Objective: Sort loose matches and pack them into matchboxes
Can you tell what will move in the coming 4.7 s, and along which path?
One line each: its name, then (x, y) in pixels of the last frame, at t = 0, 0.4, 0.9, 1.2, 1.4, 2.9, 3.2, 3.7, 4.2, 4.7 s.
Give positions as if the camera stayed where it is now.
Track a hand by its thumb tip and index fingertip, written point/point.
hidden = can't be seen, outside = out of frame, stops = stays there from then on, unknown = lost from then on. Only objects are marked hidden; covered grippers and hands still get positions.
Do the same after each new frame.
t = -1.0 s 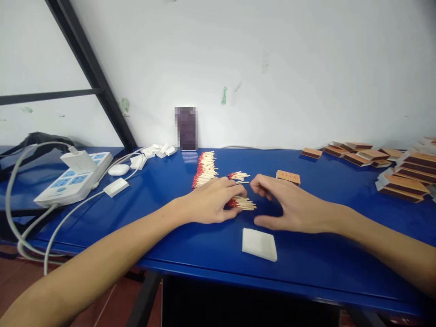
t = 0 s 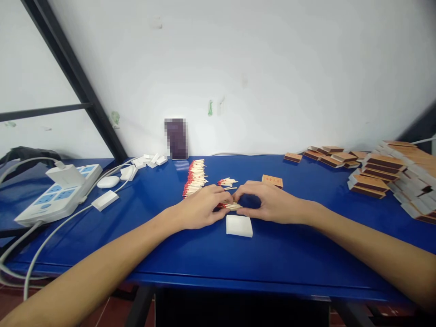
large bunch of red-tipped matches: (230, 206) (230, 204) (232, 204) (231, 202) (231, 202) (240, 227) stops
left hand: (228, 210)/(233, 208) (229, 207)/(233, 207) (229, 207)/(231, 208) (229, 206)/(232, 207) (230, 204)/(232, 207) (236, 243)/(236, 226) (234, 235)/(235, 230) (235, 234)/(235, 227) (239, 245)/(241, 231) (239, 246)/(236, 225)
right hand: (238, 212)/(236, 206) (234, 209)/(236, 206) (233, 207)/(234, 207) (233, 206)/(235, 206) (234, 204)/(236, 206) (252, 238)/(254, 237) (253, 242)/(255, 240) (258, 236)/(258, 228) (253, 238)/(255, 228) (251, 232)/(252, 226)

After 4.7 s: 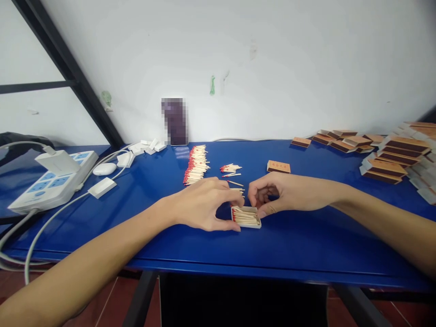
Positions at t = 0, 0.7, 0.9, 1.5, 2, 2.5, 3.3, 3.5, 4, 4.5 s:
left hand: (242, 233)/(238, 212) (241, 230)/(235, 215) (239, 229)/(234, 212) (244, 236)/(232, 213) (243, 236)/(225, 211) (245, 239)/(234, 220) (242, 231)/(243, 219) (244, 234)/(242, 221) (235, 197)/(229, 185) (235, 196)/(230, 192)
right hand: (256, 219)/(257, 212) (246, 225)/(250, 217) (240, 236)/(241, 214) (250, 235)/(254, 216) (254, 238)/(253, 209) (254, 238)/(255, 211) (249, 235)/(255, 212) (247, 224)/(259, 213) (237, 193)/(237, 187) (235, 194)/(235, 195)

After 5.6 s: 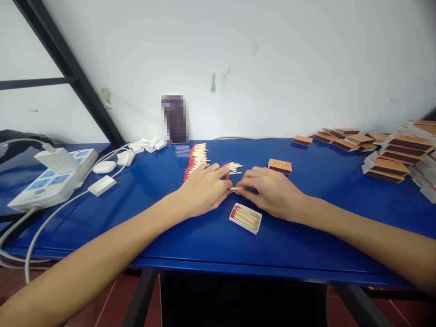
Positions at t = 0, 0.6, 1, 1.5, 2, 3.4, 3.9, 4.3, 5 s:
left hand: (231, 191)/(227, 190) (239, 216)/(236, 214) (239, 222)/(238, 208) (237, 211)/(239, 208) (241, 210)/(239, 208) (233, 195)/(226, 193) stops
right hand: (236, 190)/(239, 193) (245, 213)/(255, 224) (251, 210)/(259, 219) (253, 219)/(260, 218) (247, 220)/(252, 223) (248, 209)/(251, 213) (234, 195)/(238, 202) (240, 196)/(246, 200) (244, 195)/(250, 198)

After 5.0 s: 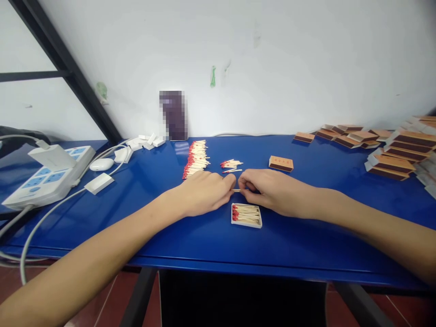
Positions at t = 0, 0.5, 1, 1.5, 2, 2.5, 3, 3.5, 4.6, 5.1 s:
white matchbox tray: (246, 215) (246, 215) (246, 215) (246, 215) (246, 215) (247, 216) (246, 215) (247, 219) (243, 193) (243, 194)
large bunch of red-tipped matches: (245, 214) (245, 215) (243, 215) (245, 214) (247, 216) (246, 214) (246, 213) (247, 218) (242, 192) (242, 193)
left hand: (231, 191)/(225, 190) (237, 220)/(236, 223) (236, 189)/(238, 188) (233, 188)/(226, 191) (240, 212)/(238, 216) (246, 228)/(231, 204) (247, 222)/(231, 210) (240, 218)/(232, 211) (229, 182)/(230, 186) (239, 201)/(239, 192)
right hand: (243, 193)/(250, 195) (262, 224)/(268, 226) (259, 223)/(265, 231) (247, 223)/(258, 228) (259, 205)/(270, 209) (248, 216)/(260, 210) (249, 227)/(257, 214) (248, 210)/(256, 214) (249, 201)/(245, 202) (246, 203)/(242, 199)

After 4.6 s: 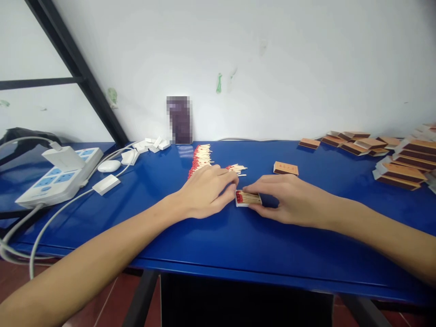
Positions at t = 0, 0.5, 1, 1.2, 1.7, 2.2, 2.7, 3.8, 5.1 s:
orange matchbox sleeve: (286, 169) (286, 169) (286, 169) (286, 169) (286, 169) (286, 169) (285, 168) (256, 199) hidden
left hand: (235, 187)/(236, 191) (244, 207)/(244, 197) (242, 206)/(241, 201) (244, 209)/(244, 202) (244, 209)/(249, 199) (248, 208)/(247, 200) (248, 209)/(245, 199) (251, 214)/(258, 194) (135, 176)/(135, 168)
right hand: (255, 207)/(250, 208) (252, 208)/(247, 205) (253, 197)/(250, 201) (253, 197)/(250, 202) (253, 197)/(251, 200) (253, 194)/(245, 193) (281, 173)/(270, 163) (257, 210)/(255, 200) unknown

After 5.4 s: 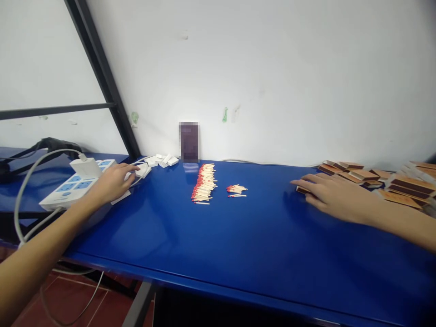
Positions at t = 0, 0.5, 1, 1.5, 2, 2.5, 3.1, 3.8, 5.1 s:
small bunch of red-tipped matches: (237, 189) (237, 189) (237, 189) (237, 189) (239, 192) (241, 201) stops
white matchbox tray: (143, 170) (147, 174) (154, 179) stops
left hand: (142, 175)/(142, 172) (149, 175)/(145, 168) (127, 168)/(130, 170) (153, 194)/(152, 200) (272, 247)/(270, 248) (214, 170)/(208, 178) (225, 201)/(209, 201) (232, 211)/(227, 213) (232, 207)/(236, 208)
right hand: (302, 192)/(290, 184) (270, 201)/(258, 195) (274, 200)/(264, 202) (255, 202)/(243, 191) (239, 194)/(233, 193) (242, 204)/(235, 204) (251, 207)/(250, 209) (250, 205)/(247, 210) (256, 210)/(252, 213)

